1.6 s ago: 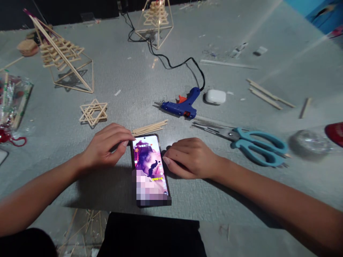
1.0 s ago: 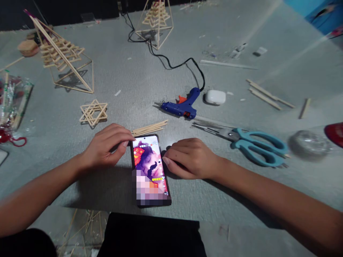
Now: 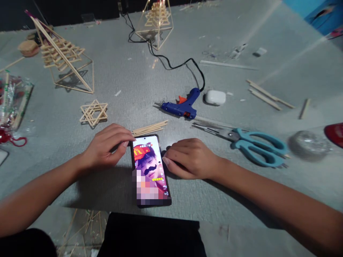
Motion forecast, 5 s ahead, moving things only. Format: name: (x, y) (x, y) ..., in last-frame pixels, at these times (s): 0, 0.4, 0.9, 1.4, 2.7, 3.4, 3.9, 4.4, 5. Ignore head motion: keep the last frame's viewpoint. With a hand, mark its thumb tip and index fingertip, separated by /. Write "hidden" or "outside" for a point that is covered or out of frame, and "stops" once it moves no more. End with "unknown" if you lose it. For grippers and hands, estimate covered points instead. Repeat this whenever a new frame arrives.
left hand: (125, 144)/(135, 142) (125, 144)/(135, 143) (125, 144)/(135, 143) (127, 151)/(138, 149) (128, 155)/(140, 150) (128, 155)/(140, 150) (129, 154)/(140, 149) stops
right hand: (164, 161)/(170, 164) (164, 161)/(169, 164) (164, 161)/(169, 164) (177, 180)/(169, 176) (177, 187)/(164, 178) (177, 186)/(164, 178) (176, 187)/(163, 178) (180, 197)/(161, 189) (166, 169)/(156, 163)

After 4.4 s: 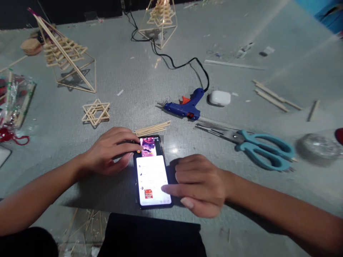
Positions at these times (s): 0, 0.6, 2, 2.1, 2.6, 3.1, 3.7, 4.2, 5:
left hand: (129, 155)/(142, 150) (129, 152)/(142, 149) (129, 150)/(142, 148) (129, 151)/(141, 148) (130, 156)/(142, 151) (129, 186)/(146, 172) (131, 173)/(143, 164) (125, 163)/(133, 166) (128, 167)/(127, 167)
right hand: (184, 201)/(163, 191) (169, 171)/(158, 164) (169, 159)/(158, 150) (170, 163)/(157, 154) (167, 159)/(156, 151) (176, 169)/(161, 162) (174, 169)/(161, 164) (172, 169)/(158, 161) (174, 165)/(161, 159)

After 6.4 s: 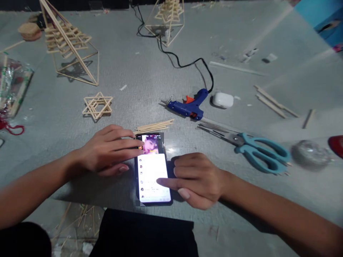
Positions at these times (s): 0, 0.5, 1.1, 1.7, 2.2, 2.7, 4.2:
left hand: (126, 171)/(142, 155) (130, 179)/(148, 154) (123, 169)/(144, 150) (129, 158)/(143, 150) (131, 156)/(143, 148) (131, 157)/(144, 148) (131, 164)/(146, 150)
right hand: (181, 191)/(159, 182) (173, 168)/(160, 163) (173, 170)/(159, 165) (175, 180)/(158, 168) (177, 194)/(159, 182) (177, 194)/(159, 182) (174, 186)/(154, 173)

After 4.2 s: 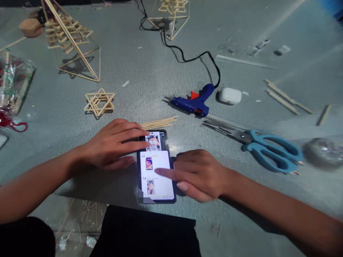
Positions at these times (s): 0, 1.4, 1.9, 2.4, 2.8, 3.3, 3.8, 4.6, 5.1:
right hand: (179, 184)/(157, 170) (181, 157)/(164, 149) (181, 153)/(164, 141) (181, 156)/(165, 144) (181, 156)/(164, 145) (191, 142)/(171, 141) (185, 139)/(176, 125) (179, 142)/(169, 122) (180, 143)/(171, 124)

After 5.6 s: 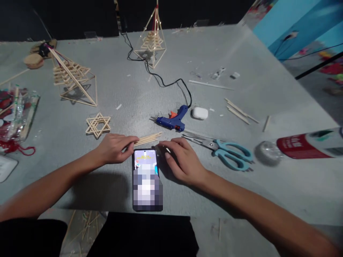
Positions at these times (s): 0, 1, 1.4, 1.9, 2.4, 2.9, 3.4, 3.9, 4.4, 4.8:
right hand: (167, 155)/(160, 143) (166, 152)/(158, 143) (166, 158)/(156, 149) (165, 156)/(157, 147) (164, 155)/(158, 146) (165, 155)/(158, 147) (170, 189)/(158, 185) (171, 186)/(158, 180) (170, 186)/(157, 179) (167, 182)/(156, 175)

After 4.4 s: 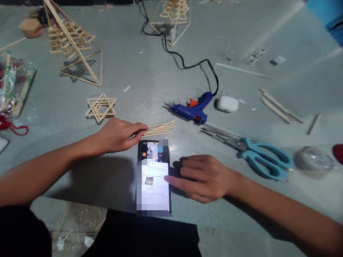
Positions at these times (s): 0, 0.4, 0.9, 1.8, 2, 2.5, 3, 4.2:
right hand: (183, 189)/(166, 179) (179, 183)/(165, 173) (178, 167)/(165, 159) (181, 180)/(165, 171) (183, 189)/(163, 178) (179, 203)/(158, 194) (175, 201)/(153, 190) (180, 199)/(159, 188)

